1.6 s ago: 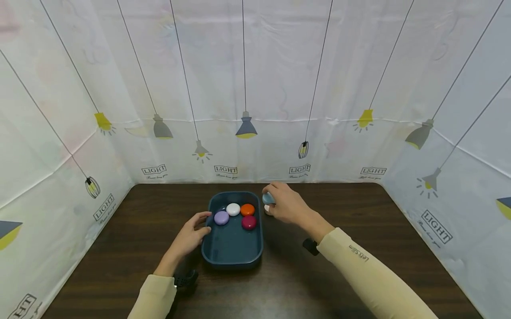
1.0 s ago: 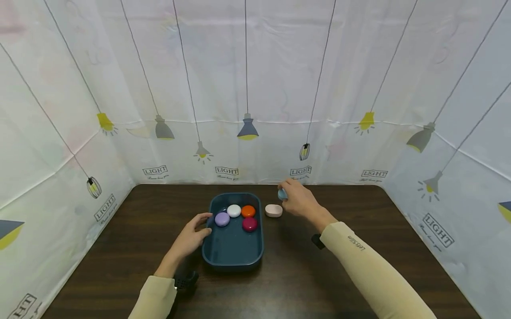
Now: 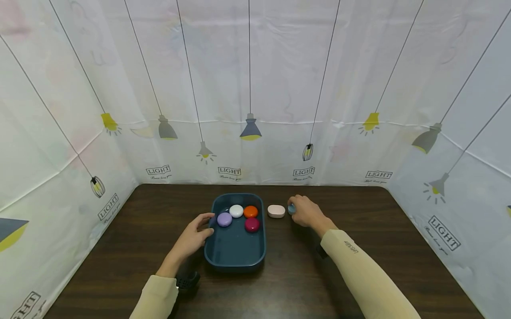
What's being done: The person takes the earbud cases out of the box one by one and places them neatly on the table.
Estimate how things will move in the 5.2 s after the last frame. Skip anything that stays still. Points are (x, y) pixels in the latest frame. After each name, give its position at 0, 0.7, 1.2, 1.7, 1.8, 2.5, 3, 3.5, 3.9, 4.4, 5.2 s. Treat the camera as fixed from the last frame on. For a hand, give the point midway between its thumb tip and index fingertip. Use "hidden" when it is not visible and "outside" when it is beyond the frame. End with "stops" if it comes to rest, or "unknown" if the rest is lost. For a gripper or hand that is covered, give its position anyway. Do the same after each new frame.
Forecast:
white earbud case: (236, 211) (236, 211) (236, 211) (236, 211) (236, 211) (236, 211) (236, 211) (234, 213) (233, 214) (235, 222) (234, 229)
right hand: (297, 208) (294, 203) (282, 203) (269, 203) (265, 204) (249, 205) (243, 207) (240, 212) (239, 217) (241, 224) (240, 230)

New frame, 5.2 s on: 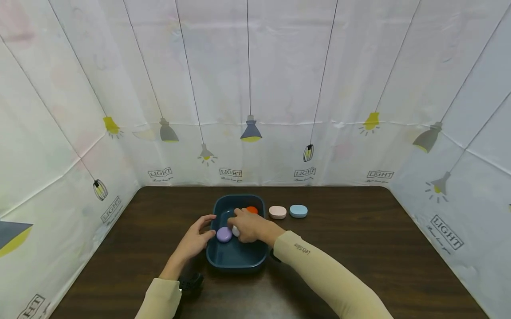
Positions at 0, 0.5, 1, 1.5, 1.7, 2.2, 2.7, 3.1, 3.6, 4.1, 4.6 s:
white earbud case: (236, 230) (237, 230) (241, 227) (252, 223) (257, 221) (272, 210) (287, 202) (297, 200) (308, 201) (314, 206) (313, 210)
right hand: (241, 231) (242, 232) (246, 229) (256, 225) (261, 222) (276, 212) (290, 204) (299, 203) (312, 202) (318, 207) (317, 210)

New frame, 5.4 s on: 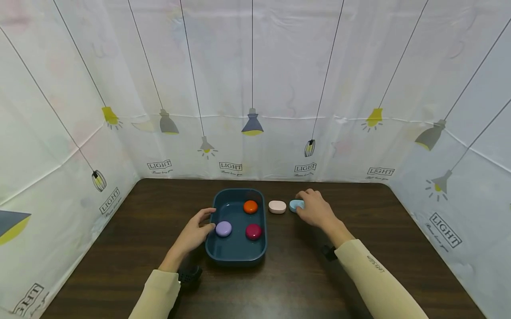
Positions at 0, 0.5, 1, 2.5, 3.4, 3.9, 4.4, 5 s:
magenta earbud case: (253, 231) (253, 231) (253, 231) hidden (242, 233) (253, 221) (272, 213) (277, 222)
right hand: (303, 202) (288, 206) (273, 216) (252, 235) (247, 234) (254, 221) (274, 213) (279, 222)

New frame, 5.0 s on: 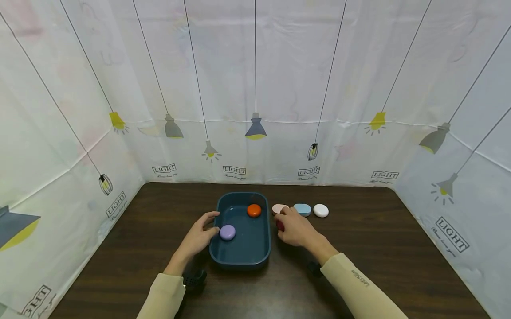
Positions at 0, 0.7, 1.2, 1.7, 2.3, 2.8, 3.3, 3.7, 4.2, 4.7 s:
right hand: (282, 225) (284, 232) (283, 229) (278, 216) (262, 206) (252, 203) (250, 207) (251, 210) (250, 214) (251, 224)

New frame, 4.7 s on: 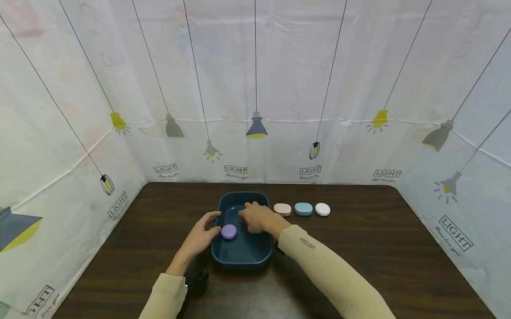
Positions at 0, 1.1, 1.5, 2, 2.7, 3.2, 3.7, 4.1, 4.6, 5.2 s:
orange earbud case: hidden (249, 226) (256, 223) (271, 218) (292, 217) (298, 223) (301, 229) (302, 229) hidden hidden
right hand: (252, 223) (253, 229) (258, 225) (274, 218) (294, 217) (302, 222) (304, 227) (305, 228) (296, 226) (279, 222)

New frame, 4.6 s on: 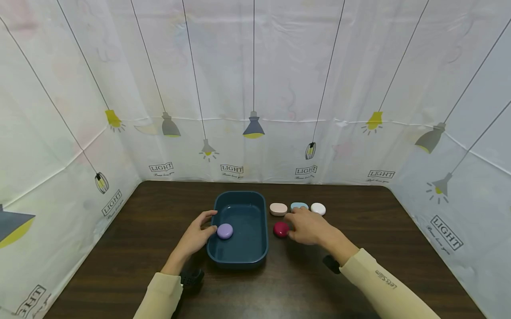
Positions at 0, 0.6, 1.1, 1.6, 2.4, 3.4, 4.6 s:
lavender earbud case: (225, 230) (225, 230) (225, 230) (225, 230) (224, 232) (231, 240) (244, 233)
right hand: (292, 225) (275, 221) (258, 218) (243, 220) (231, 233) (235, 240) (247, 234)

